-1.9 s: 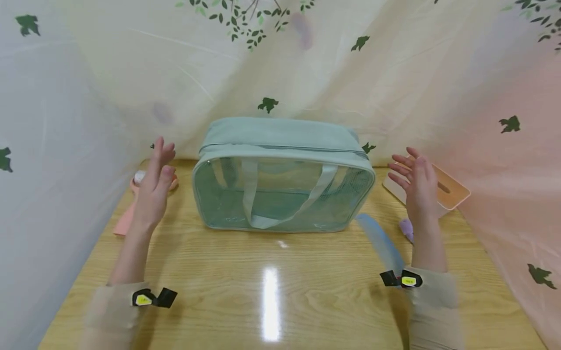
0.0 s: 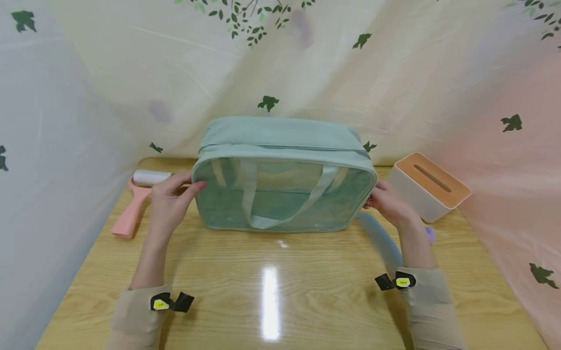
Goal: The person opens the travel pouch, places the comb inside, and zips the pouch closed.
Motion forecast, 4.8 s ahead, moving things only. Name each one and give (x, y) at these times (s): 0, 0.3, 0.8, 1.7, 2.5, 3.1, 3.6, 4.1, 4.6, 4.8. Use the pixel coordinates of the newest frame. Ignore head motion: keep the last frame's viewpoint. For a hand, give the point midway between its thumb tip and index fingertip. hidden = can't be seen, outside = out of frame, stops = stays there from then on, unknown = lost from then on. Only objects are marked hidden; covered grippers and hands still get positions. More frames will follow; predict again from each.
right hand: (361, 190) (367, 185) (373, 177) (383, 158) (376, 148) (359, 139) (346, 135) (329, 130) (312, 128) (308, 128)

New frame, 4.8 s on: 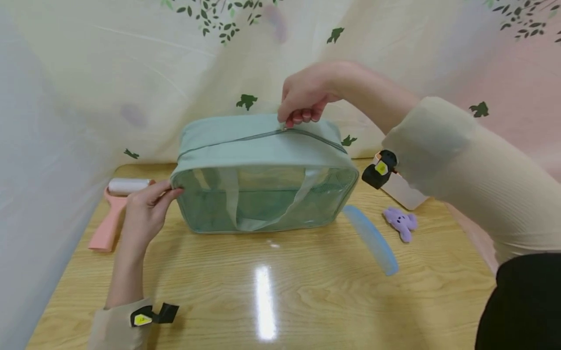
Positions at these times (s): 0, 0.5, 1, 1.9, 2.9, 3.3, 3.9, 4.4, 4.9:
right hand: (287, 124) (268, 123) (246, 123) (209, 123) (173, 143) unknown

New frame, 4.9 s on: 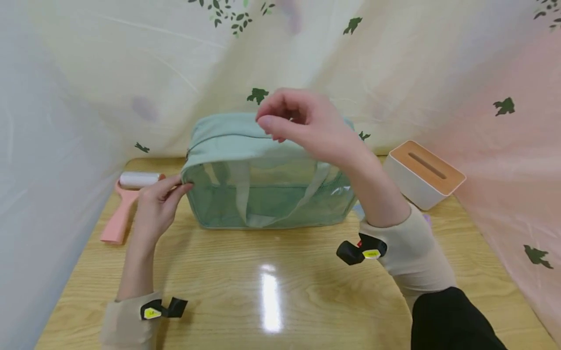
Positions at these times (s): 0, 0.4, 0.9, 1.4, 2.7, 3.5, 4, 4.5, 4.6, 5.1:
translucent blue comb: (359, 210) (359, 210) (359, 210) (359, 210) (359, 210) (359, 210) (374, 247) (375, 246) (374, 247) (378, 242)
right hand: (262, 123) (320, 116) (380, 138) (393, 168) (374, 217) (383, 235) (384, 236) (384, 237) (384, 236) (389, 233)

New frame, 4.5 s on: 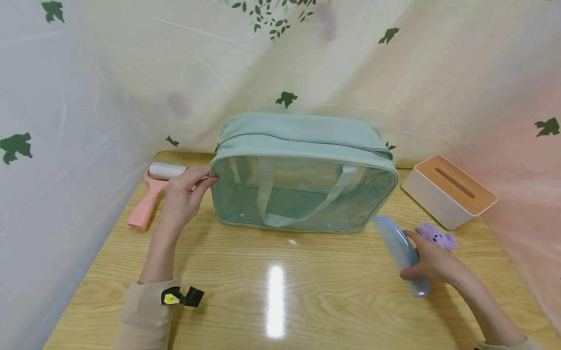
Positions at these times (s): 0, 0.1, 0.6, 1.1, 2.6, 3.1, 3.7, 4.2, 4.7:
translucent blue comb: (403, 254) (403, 254) (408, 247) (422, 227) (466, 123) (409, 106) (353, 121) (332, 131) (322, 145)
right hand: (403, 252) (403, 252) (410, 248) (428, 225) (503, 118) (442, 102) (381, 108) (356, 120) (340, 127)

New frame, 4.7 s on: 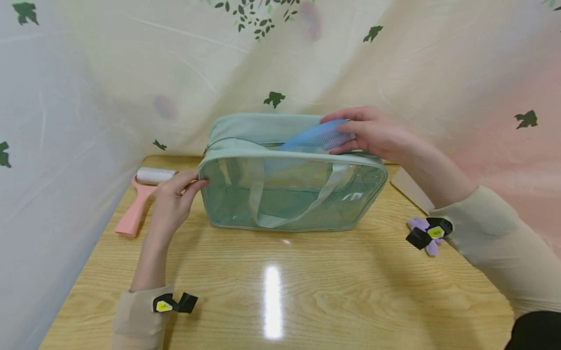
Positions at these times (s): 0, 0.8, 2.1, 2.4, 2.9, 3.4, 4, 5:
translucent blue comb: (310, 144) (301, 165) (304, 176) (304, 178) (305, 182) (307, 188) (307, 192) (304, 198)
right hand: (328, 126) (316, 141) (308, 167) (308, 170) (312, 169) (318, 169) (324, 174) (327, 175)

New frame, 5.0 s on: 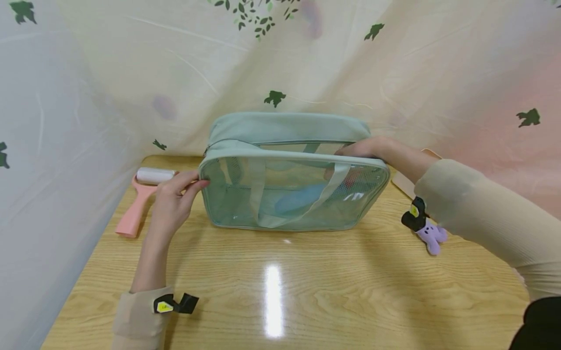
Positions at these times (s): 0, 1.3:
translucent blue comb: (305, 197) (295, 207)
right hand: (328, 175) (303, 120)

